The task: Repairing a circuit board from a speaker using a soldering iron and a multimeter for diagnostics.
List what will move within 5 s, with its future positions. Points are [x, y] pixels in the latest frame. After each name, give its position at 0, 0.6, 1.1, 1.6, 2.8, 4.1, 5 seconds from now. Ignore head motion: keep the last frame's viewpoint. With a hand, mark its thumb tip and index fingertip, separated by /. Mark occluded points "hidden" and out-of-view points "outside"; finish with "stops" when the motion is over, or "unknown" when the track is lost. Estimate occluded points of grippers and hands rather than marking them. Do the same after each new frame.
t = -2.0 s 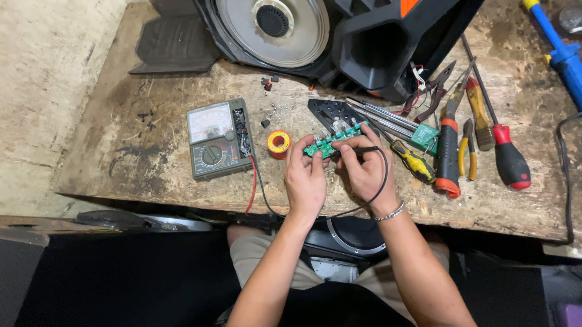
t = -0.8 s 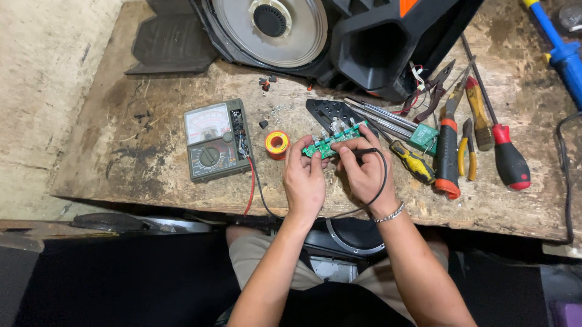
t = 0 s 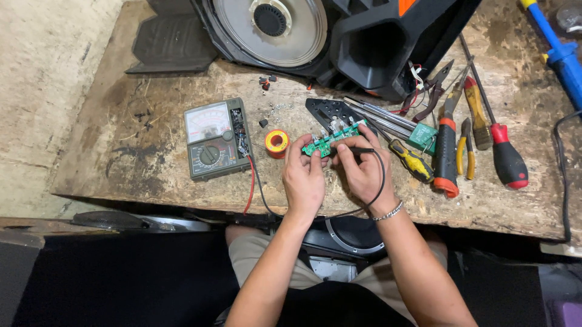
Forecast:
black multimeter probe: [356, 150] [356, 151] [355, 150] [345, 165] [345, 162] [354, 156] [356, 151]
right hand: [341, 145]/[333, 147] [339, 147]/[333, 150] [335, 148]/[333, 155] [330, 158]/[328, 161] [331, 155]/[328, 157] [337, 150]/[333, 151] [337, 147]/[332, 148]

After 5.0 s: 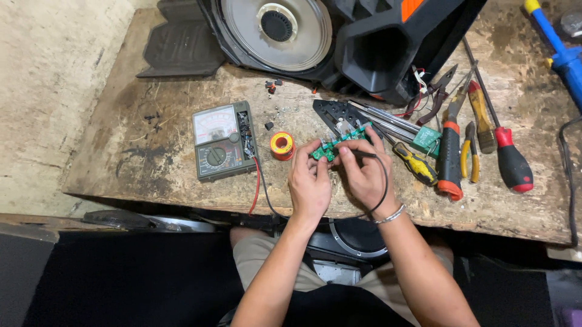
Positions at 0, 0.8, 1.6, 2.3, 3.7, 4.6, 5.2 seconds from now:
black multimeter probe: [358, 153] [353, 158] [351, 159] [348, 184] stops
wooden brush with red tip: [481, 116] [481, 116] [481, 116] [479, 114] [339, 159] [360, 141] [436, 141]
right hand: [340, 149]/[335, 150] [336, 152]/[335, 153] [334, 154]/[332, 155] [475, 118]/[485, 118] [333, 160]/[331, 149] [357, 150]/[361, 141] [412, 134]/[417, 129]

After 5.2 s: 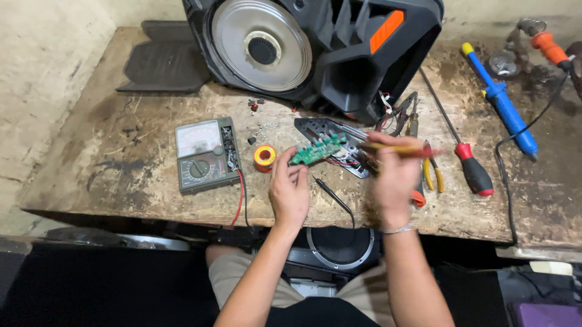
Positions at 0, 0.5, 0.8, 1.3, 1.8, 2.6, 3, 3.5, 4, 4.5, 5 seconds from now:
black multimeter probe: [332, 193] [332, 193] [332, 193] [288, 249] [384, 244] [478, 210] [380, 147] [369, 151] [358, 155] stops
red multimeter probe: hidden hidden [282, 251] [324, 263] [349, 278] [261, 272] [196, 267] [310, 168] [314, 168] stops
wooden brush with red tip: [403, 150] [433, 148] stops
left hand: [302, 168]/[293, 148] [295, 185]/[291, 174] [266, 236]/[255, 232] [214, 225]/[226, 221] [355, 292]/[346, 286] outside [206, 284]/[211, 216] [324, 159]/[317, 152] [325, 157]/[322, 151] stops
right hand: [383, 143]/[387, 138] [398, 196]/[400, 184] [316, 268]/[313, 249] [359, 265]/[353, 254] [394, 256]/[375, 252] [469, 192]/[455, 194] [368, 140]/[360, 131] [349, 146]/[348, 142] [341, 149]/[339, 145] stops

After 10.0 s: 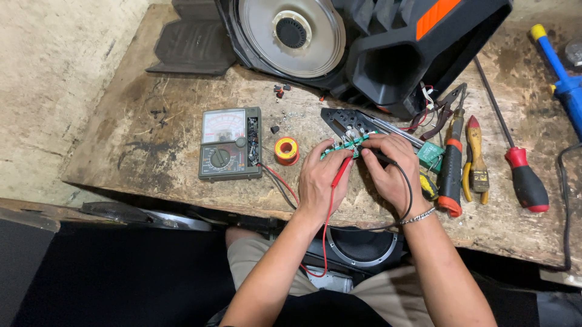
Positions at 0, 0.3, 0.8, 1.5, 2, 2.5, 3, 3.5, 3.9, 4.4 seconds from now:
long green circuit board: [348, 144] [348, 144] [348, 144] [348, 143] [350, 144] [358, 144] stops
black multimeter probe: [380, 156] [380, 156] [380, 156] [383, 156] [392, 155] [402, 151] stops
red multimeter probe: [341, 171] [340, 171] [341, 170] [341, 170] [341, 170] [341, 167] [360, 162] stops
left hand: [351, 160]/[351, 155] [351, 160]/[351, 155] [350, 159]/[351, 153] [349, 160]/[351, 153] [350, 161]/[351, 154] [354, 158]/[354, 150] [368, 154]/[371, 145] stops
right hand: [364, 149]/[363, 146] [363, 149]/[364, 145] [362, 149]/[363, 145] [365, 149]/[365, 146] [375, 145]/[375, 142] [385, 144]/[383, 141] [384, 143]/[382, 142] stops

